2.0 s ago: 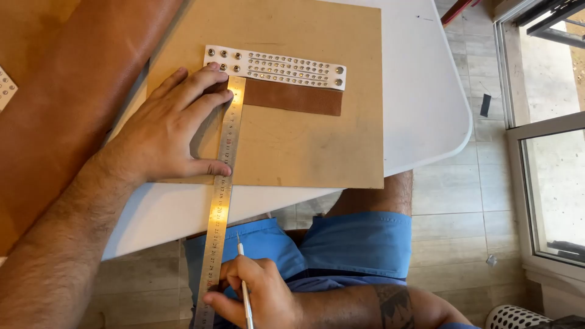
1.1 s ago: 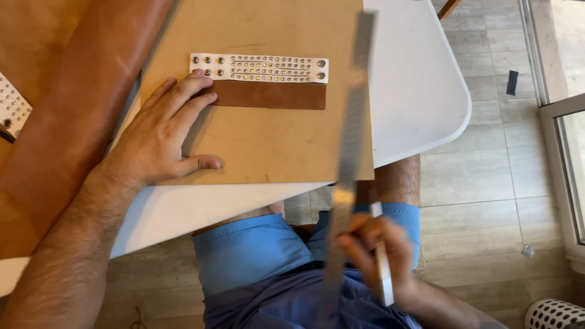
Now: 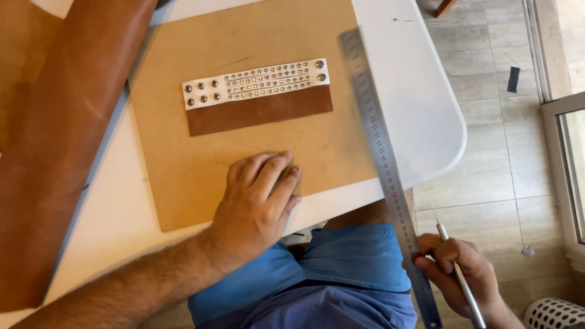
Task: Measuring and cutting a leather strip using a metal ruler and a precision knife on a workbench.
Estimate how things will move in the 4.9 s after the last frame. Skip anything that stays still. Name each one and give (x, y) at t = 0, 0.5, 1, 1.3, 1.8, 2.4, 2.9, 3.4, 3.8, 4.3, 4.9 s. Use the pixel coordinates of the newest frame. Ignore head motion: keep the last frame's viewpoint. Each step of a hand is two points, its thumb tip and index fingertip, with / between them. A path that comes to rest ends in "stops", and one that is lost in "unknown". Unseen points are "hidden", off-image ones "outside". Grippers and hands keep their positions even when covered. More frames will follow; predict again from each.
metal ruler: (388, 174) (359, 194) (353, 196) (352, 195) (349, 193) (351, 191) (351, 192) (347, 169) stops
silver precision knife: (461, 276) (424, 273) (416, 270) (414, 266) (411, 265) (412, 261) (413, 260) (414, 259) (416, 259) (416, 259) (411, 255)
left hand: (298, 194)/(296, 168) (274, 86)/(283, 78) (298, 61)/(300, 66) (301, 60)/(302, 66) (290, 56)/(293, 65) (296, 59)/(295, 69) (309, 110)/(310, 95) (325, 145)/(319, 111) (324, 142)/(318, 111) (322, 139)/(319, 107) (323, 140)/(320, 103)
right hand: (419, 258)/(449, 270) (393, 280)/(427, 288) (388, 283)/(415, 288) (386, 280)/(415, 285) (382, 280)/(411, 285) (382, 276)/(412, 282) (382, 274)/(414, 282) (383, 275)/(416, 284) (385, 278)/(417, 283) (384, 276)/(417, 284) (383, 274)/(409, 279)

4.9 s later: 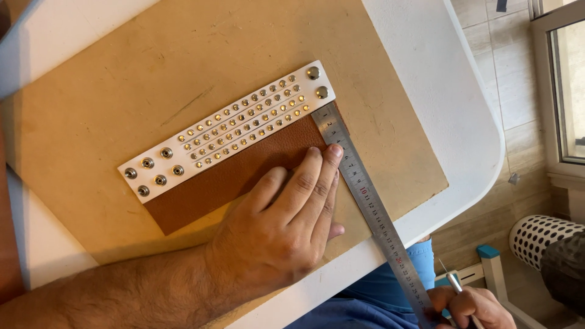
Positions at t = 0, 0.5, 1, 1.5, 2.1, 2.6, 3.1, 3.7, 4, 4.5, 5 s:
metal ruler: (376, 214) (371, 215) (366, 204) (351, 183) (350, 175) stops
silver precision knife: (462, 296) (462, 235) (462, 106) (410, 59) (398, 82) (391, 92) (386, 94) (383, 91) (382, 92) stops
left hand: (352, 219)/(336, 160) (349, 218)/(333, 161) (344, 214)/(328, 166) (337, 200)/(328, 152) (337, 194)/(329, 151) (342, 199)/(331, 155) stops
right hand: (434, 326)/(465, 326) (569, 315)/(490, 260) (373, 137)/(361, 113) (325, 110)/(318, 99) (314, 114)/(320, 105) (314, 116)/(320, 106) (317, 119)/(322, 106) (316, 114)/(323, 103) stops

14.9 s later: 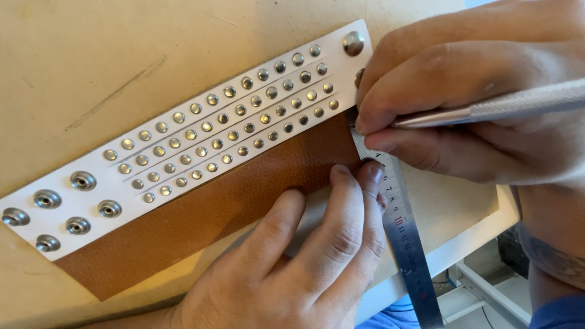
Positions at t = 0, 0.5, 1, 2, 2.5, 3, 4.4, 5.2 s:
metal ruler: (399, 224) (401, 227) (407, 242) (428, 275) (431, 275) (434, 280) (433, 285) (427, 282)
silver precision knife: hidden hidden (506, 123) (565, 96) outside (561, 113) (539, 123) (559, 124)
left hand: (373, 244)/(372, 177) (377, 255)/(372, 186) (395, 273)/(375, 191) (394, 292)/(385, 218) (392, 294)/(384, 222) (393, 296)/(382, 229) (393, 301)/(385, 231) (396, 304)/(390, 225)

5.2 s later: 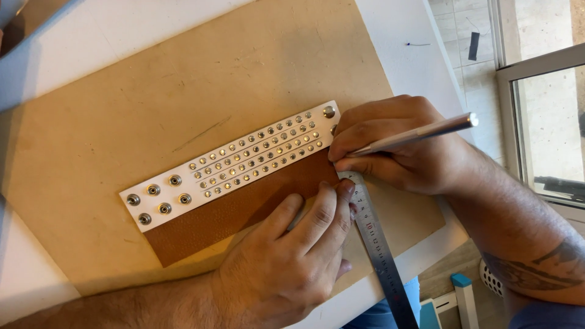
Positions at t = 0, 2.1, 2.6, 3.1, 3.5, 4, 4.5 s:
metal ruler: (374, 238) hidden (498, 182) (501, 208) (434, 242) (359, 271) (385, 245)
silver precision knife: (407, 137) hidden (511, 293) (521, 311) outside (450, 323) (474, 294)
brown leather strip: (249, 202) (249, 202) (265, 205) (278, 218) (268, 299) (253, 305) (267, 324)
white studded cuff: (233, 165) (233, 165) (233, 165) (233, 165) (233, 165) (233, 165) (269, 167)
left hand: (358, 258)/(349, 201) (328, 256)/(336, 209) (299, 218)/(309, 194) (339, 240)/(342, 232) outside (217, 319)/(219, 306) (244, 243)/(238, 246)

